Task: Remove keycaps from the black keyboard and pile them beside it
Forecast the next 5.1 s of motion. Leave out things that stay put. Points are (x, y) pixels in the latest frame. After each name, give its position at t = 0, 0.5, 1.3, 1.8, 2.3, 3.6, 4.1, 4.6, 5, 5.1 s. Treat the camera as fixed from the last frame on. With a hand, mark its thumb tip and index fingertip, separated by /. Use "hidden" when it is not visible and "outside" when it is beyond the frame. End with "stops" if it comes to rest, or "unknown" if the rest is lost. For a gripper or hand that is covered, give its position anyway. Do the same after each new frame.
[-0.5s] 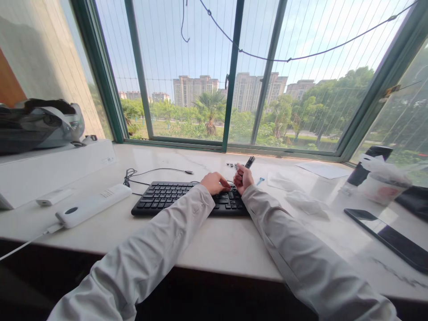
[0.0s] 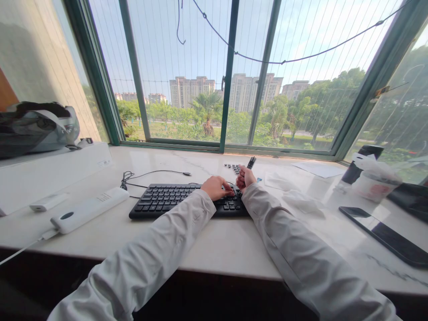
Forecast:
black keycap puller tool: (251, 164) (247, 165) (248, 165) (248, 165) (249, 167) (242, 169) (243, 171) (243, 171) (261, 160) (256, 160)
black keycap: hidden hidden hidden hidden hidden hidden hidden hidden (234, 187) (230, 179)
left hand: (235, 195)/(233, 191) (235, 195)/(233, 191) (234, 195)/(233, 191) (235, 195)/(233, 191) (235, 195)/(233, 191) (234, 197)/(232, 193) (235, 197)/(232, 193) (235, 197)/(231, 193) (235, 188)/(232, 186) (231, 180)/(228, 179)
right hand: (238, 165)/(245, 174) (236, 167)/(244, 176) (235, 167)/(243, 176) (236, 168)/(244, 177) (236, 169)/(242, 177) (229, 173)/(238, 181) (229, 175)/(237, 183) (229, 175)/(238, 184) (247, 160)/(253, 171) (245, 162)/(249, 172)

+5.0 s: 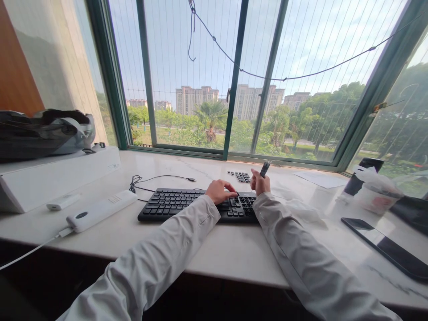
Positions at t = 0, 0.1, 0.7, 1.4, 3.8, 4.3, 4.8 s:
black keycap puller tool: (264, 169) (259, 169) (246, 177) (246, 175) hidden hidden (246, 183)
black keycap: (237, 194) (234, 186) (234, 180) (232, 180) hidden hidden hidden
left hand: (238, 195)/(235, 193) (235, 187)/(232, 187) (234, 180)/(233, 178) (233, 183)/(233, 180) (234, 177)/(233, 177) (234, 178)/(232, 177) (233, 167)/(232, 166)
right hand: (250, 169)/(256, 180) (248, 170)/(252, 180) (236, 180)/(236, 181) (240, 178)/(240, 181) unknown

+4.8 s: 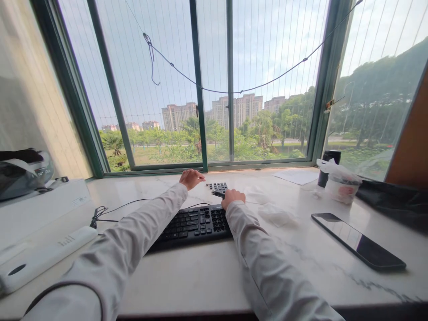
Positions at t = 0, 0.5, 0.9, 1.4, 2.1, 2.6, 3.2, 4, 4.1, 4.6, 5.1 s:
black keycap puller tool: (219, 194) (222, 186) (229, 180) (221, 190) (223, 190) (221, 189) (219, 190) (212, 193) (210, 194) (210, 195) (209, 199)
left hand: (205, 180)/(205, 179) (205, 210)/(206, 208) (206, 215)/(208, 213) (205, 216)/(205, 213) (206, 221)/(208, 217) (206, 222)/(208, 217) stops
right hand: (224, 201)/(226, 198) (223, 190)/(227, 192) (217, 178)/(220, 189) (210, 190)/(216, 202) (211, 193)/(217, 203) (208, 193)/(216, 204) (206, 195)/(214, 204) (199, 199)/(209, 209) (198, 200)/(208, 210) (197, 202)/(206, 211) (194, 207)/(201, 217)

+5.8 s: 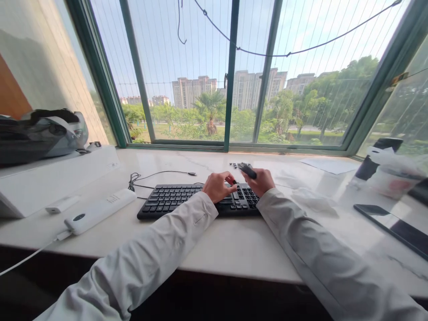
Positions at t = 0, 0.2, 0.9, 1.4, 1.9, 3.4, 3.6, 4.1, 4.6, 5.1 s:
black keycap puller tool: (248, 171) (241, 179) (244, 176) (261, 170) (258, 174) (255, 175) stops
black keycap: (237, 185) (235, 187) (235, 180) (231, 182) (234, 169) hidden hidden hidden hidden hidden
left hand: (238, 186)/(235, 183) (234, 186)/(234, 181) (236, 183)/(236, 179) (232, 182)/(232, 183) (235, 172)/(234, 172) (238, 171)/(237, 170) (238, 170)/(237, 170) (238, 170)/(236, 170) (239, 170)/(237, 170) (240, 165)/(237, 165)
right hand: (243, 173)/(248, 181) (237, 180)/(242, 185) (238, 178)/(242, 185) (264, 176)/(266, 177) (265, 181)/(265, 180) stops

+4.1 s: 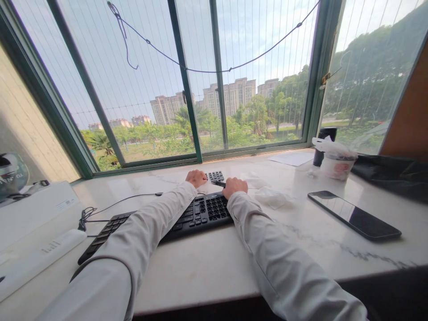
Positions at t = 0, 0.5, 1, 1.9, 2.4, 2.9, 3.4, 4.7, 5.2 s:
black keycap puller tool: (219, 184) (219, 184) (219, 183) (221, 175) (203, 167) (208, 170) (211, 173) hidden (197, 177)
left hand: (207, 181)/(206, 180) (207, 181)/(207, 181) (204, 176)/(202, 176) (196, 202)/(198, 200) (197, 204)/(197, 202) stops
right hand: (227, 189)/(227, 186) (227, 189)/(227, 186) (227, 189)/(228, 186) (215, 176)/(222, 181) (192, 167)/(199, 178) (201, 168)/(204, 181) (201, 173)/(205, 184) unknown

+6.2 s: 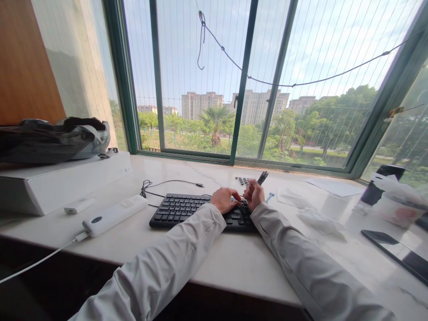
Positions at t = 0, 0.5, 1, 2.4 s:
black keycap: (241, 202) (244, 201) (242, 194) (237, 189)
left hand: (242, 204)/(241, 200) (246, 205)/(244, 201) (244, 197)/(241, 195) (239, 191)/(238, 189)
right hand: (248, 180)/(256, 190) (253, 180)/(260, 191) (256, 177)/(260, 184) unknown

